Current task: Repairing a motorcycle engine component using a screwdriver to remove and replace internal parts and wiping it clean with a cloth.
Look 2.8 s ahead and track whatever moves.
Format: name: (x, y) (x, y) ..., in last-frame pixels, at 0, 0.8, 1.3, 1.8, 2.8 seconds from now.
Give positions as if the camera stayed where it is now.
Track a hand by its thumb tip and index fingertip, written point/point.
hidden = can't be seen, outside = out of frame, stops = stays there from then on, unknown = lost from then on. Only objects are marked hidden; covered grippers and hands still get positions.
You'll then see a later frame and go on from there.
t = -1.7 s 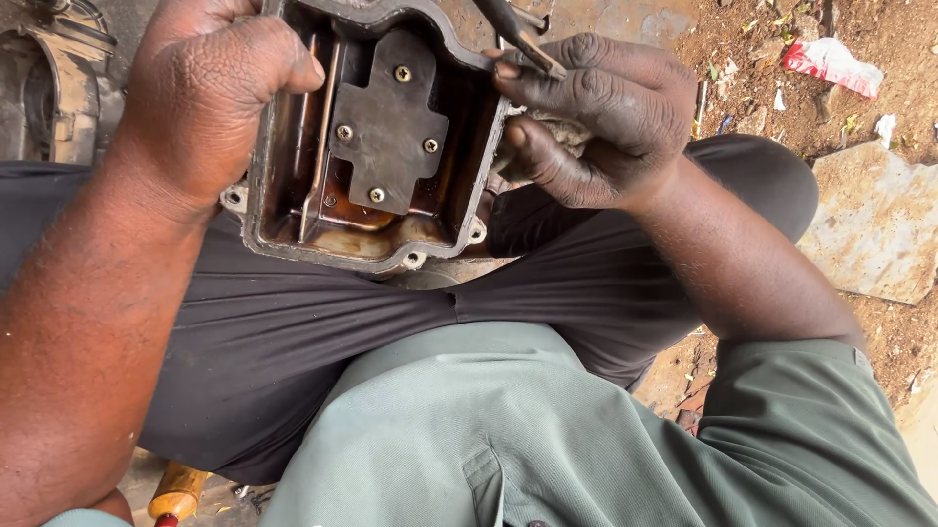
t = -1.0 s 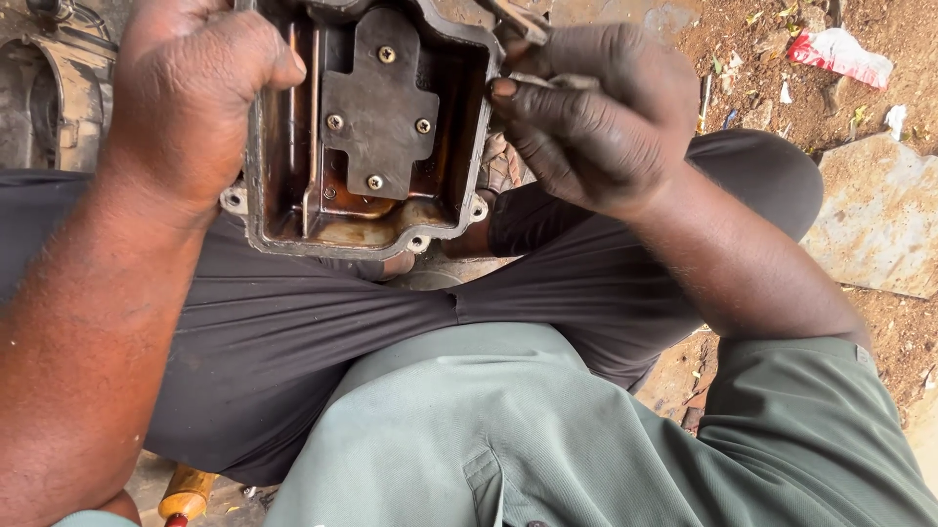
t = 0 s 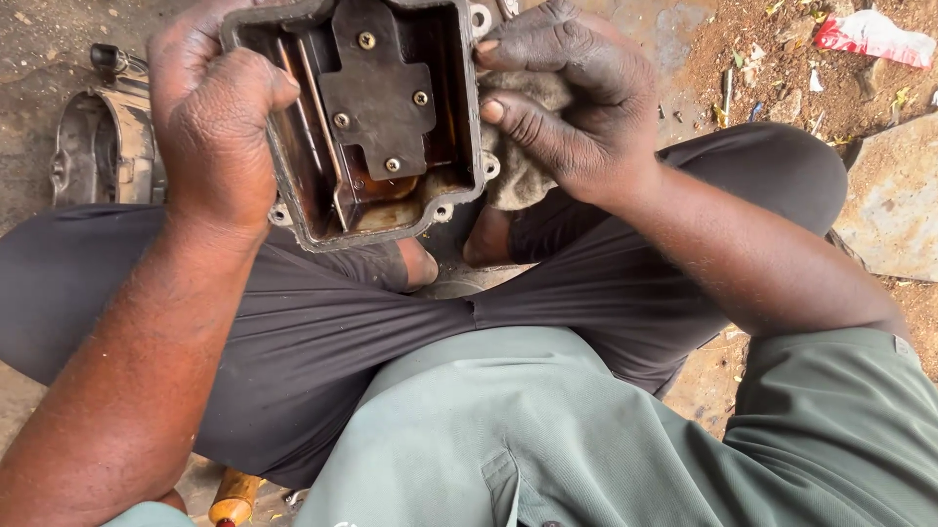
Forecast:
metal engine valve cover with hose: (374, 120) (365, 110) (376, 111) (401, 110) (354, 102)
dirty beige cloth: (525, 143) (531, 178) (537, 196) (529, 204) (536, 179)
left hand: (271, 82)/(298, 64) (264, 83)/(284, 72) (293, 84)/(304, 50) (311, 109)/(326, 37) (256, 85)/(259, 75)
right hand: (483, 110)/(491, 64) (486, 134)/(487, 130) (486, 141)/(475, 128) (487, 155)/(461, 82) (494, 128)/(485, 113)

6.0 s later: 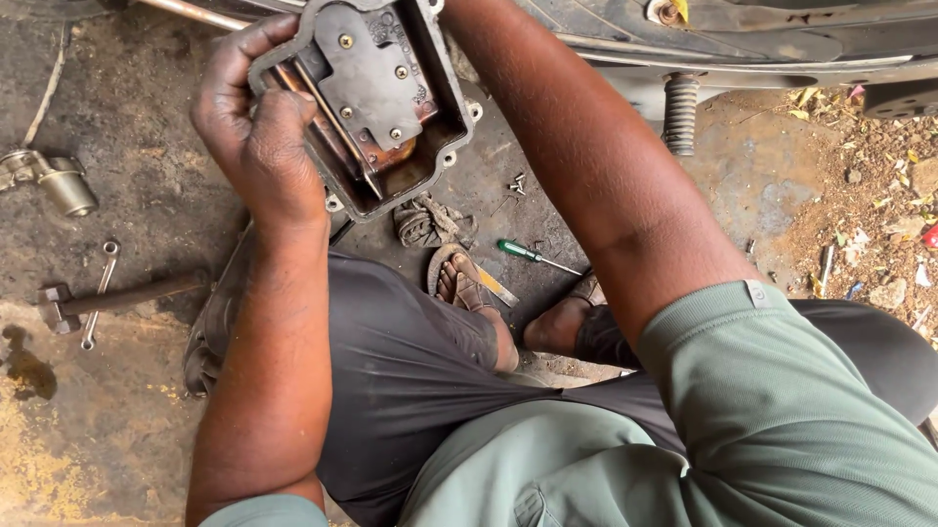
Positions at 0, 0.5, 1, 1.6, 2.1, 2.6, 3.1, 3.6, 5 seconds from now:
metal engine valve cover with hose: (366, 95) (380, 90) (367, 107) (537, 233) (579, 258) (563, 244) (555, 250) (523, 222) (523, 225)
dirty beige cloth: hidden hidden (529, 53) (638, 301) hidden hidden hidden (642, 273) (640, 278)
left hand: (290, 98)/(287, 32) (300, 83)/(287, 19) (293, 83)/(303, 52) (480, 189)/(508, 152) (501, 210)/(507, 173) (493, 207)/(489, 157) (483, 203)/(489, 159) (457, 190)/(485, 150) (467, 179)/(500, 152)

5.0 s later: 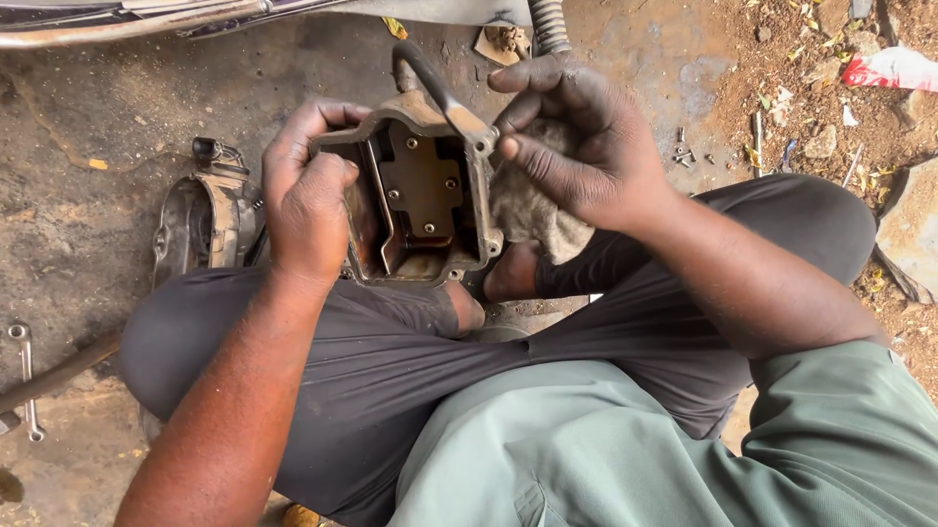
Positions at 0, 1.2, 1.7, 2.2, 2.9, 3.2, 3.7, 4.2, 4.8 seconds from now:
metal engine valve cover with hose: (418, 193) (456, 205) (451, 209) (447, 211) (432, 174) (432, 175) (433, 179) (438, 186) (457, 239)
dirty beige cloth: (536, 205) (554, 206) (559, 210) (553, 207) (536, 174) (540, 180) (541, 186) (547, 193) (561, 215)
left hand: (343, 166)/(367, 128) (442, 206)/(422, 142) (447, 211)/(426, 164) (445, 216)/(416, 165) (436, 211)/(402, 135) (434, 216)/(402, 138) (436, 215)/(401, 142) (440, 213)/(410, 145) (442, 213)/(448, 178)
right hand: (508, 154)/(504, 92) (494, 168)/(488, 113) (492, 180)/(482, 141) (496, 190)/(488, 146) (498, 193)/(497, 148) (500, 202)/(496, 150) (505, 214)/(492, 151) (509, 221)/(492, 156) (506, 182)/(493, 154)

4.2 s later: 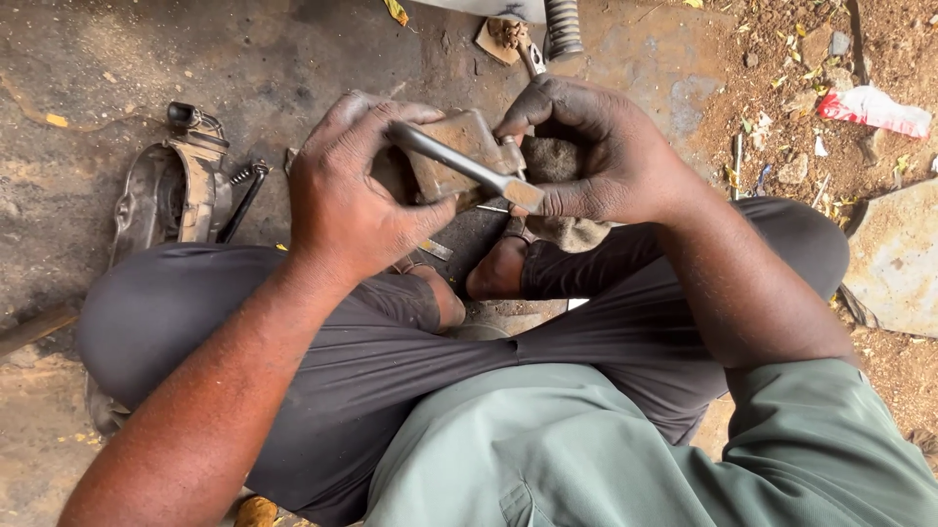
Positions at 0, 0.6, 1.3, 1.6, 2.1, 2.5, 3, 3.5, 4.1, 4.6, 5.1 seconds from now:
metal engine valve cover with hose: (451, 164) (464, 222) (464, 234) (447, 177) (421, 151) (414, 134) (412, 119) (451, 136) (448, 135) (447, 145) (346, 92)
dirty beige cloth: (563, 183) (572, 208) (553, 192) (552, 153) (565, 176) (558, 178) (551, 184) (538, 190) (535, 180) (546, 208) (547, 185)
small metal bolt: (507, 142) hidden hidden (518, 63) (513, 89) (512, 101) (511, 108) (522, 73) (527, 83) (525, 84) (533, 76)
left hand: (450, 193)/(428, 118) (453, 192)/(459, 158) (452, 203)/(461, 172) (422, 150)/(421, 134) (404, 127)/(395, 104) (385, 122)/(371, 92) (379, 148)/(353, 86) (463, 192)/(389, 113) (462, 201)/(383, 114) (459, 216)/(394, 131) (305, 112)/(274, 83)
right hand: (521, 207)/(511, 139) (521, 168)/(510, 138) (511, 150)/(512, 137) (521, 90)/(527, 86) (526, 112)/(542, 100) (528, 117)/(541, 107) (523, 129)/(542, 116) (534, 104)/(532, 119) (541, 108)/(544, 122) (550, 108)/(535, 127) (552, 103)/(552, 134)

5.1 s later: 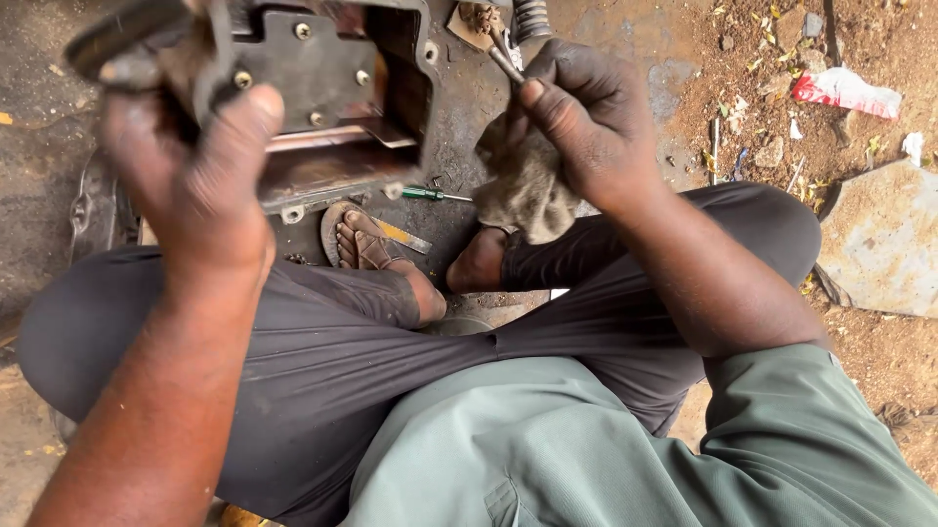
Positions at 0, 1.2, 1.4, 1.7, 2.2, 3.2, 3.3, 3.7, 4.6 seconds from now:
metal engine valve cover with hose: (308, 88) (358, 100) (353, 99) (368, 106) (369, 113) (349, 104) (347, 105) (366, 112) (325, 111)
dirty beige cloth: (525, 179) (518, 214) (516, 206) (522, 188) (491, 164) (510, 233) (505, 218) (492, 222) (467, 229)
small metal bolt: (506, 66) (470, 112) (464, 107) (465, 105) (467, 103) (463, 165) (459, 166) (444, 173) (415, 186)
left hand: (263, 110)/(229, 80) (343, 155)/(265, 85) (340, 160)/(253, 80) (343, 168)/(274, 93) (346, 135)/(294, 99) (309, 110)/(271, 66) (313, 108)/(276, 60) (337, 117)/(290, 62) (266, 79)/(241, 89)
right hand: (526, 94)/(527, 126) (479, 129)/(504, 150) (472, 132)/(497, 146) (470, 127)/(491, 87) (471, 124)/(484, 101) (482, 176)/(496, 151) (482, 154)/(486, 136) (431, 176)/(433, 146) (441, 206)/(433, 186)

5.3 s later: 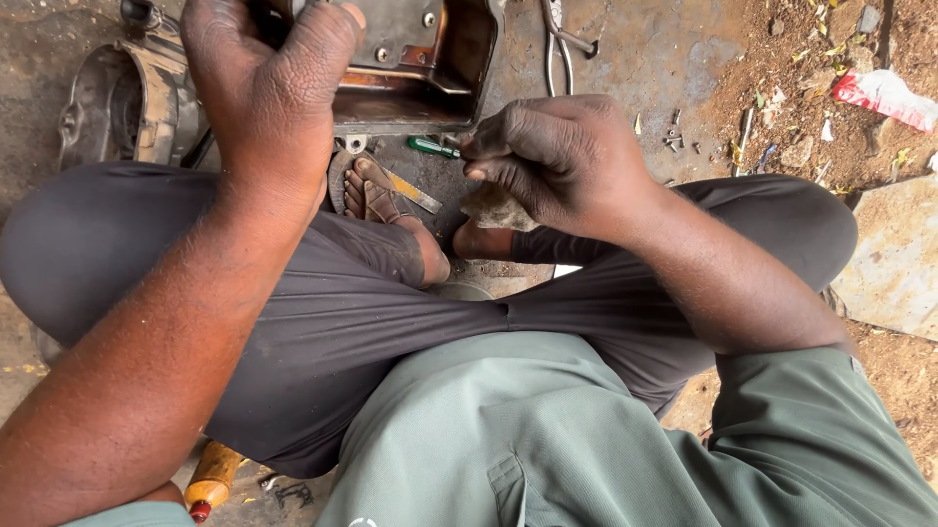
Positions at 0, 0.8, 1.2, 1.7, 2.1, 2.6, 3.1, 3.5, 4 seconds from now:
metal engine valve cover with hose: (393, 51) (393, 68) (403, 73) (389, 76) (373, 63) (400, 70) (426, 91) (434, 82) (448, 146)
dirty beige cloth: (498, 202) (490, 203) (471, 189) (472, 188) (499, 173) (491, 212) (438, 227) (414, 203) (506, 242)
small metal bolt: (454, 141) (451, 134) (446, 134) (439, 133) (500, 104) (458, 140) (401, 171) (429, 174) (462, 177)
left hand: (342, 4)/(318, 37) (337, 10)/(319, 60) (349, 48)/(330, 56) (337, 7)/(330, 70) (320, 12)/(309, 68) (331, 11)/(326, 38) (400, 38)/(387, 67) (416, 48)/(372, 53) (441, 95)/(407, 71)
right hand: (470, 171)/(487, 155) (466, 157)/(484, 142) (448, 149)/(477, 131) (440, 150)/(458, 124) (511, 123)/(535, 104) (466, 155)/(485, 137) (417, 204)/(444, 183) (397, 197)/(421, 166) (483, 189)/(507, 174)

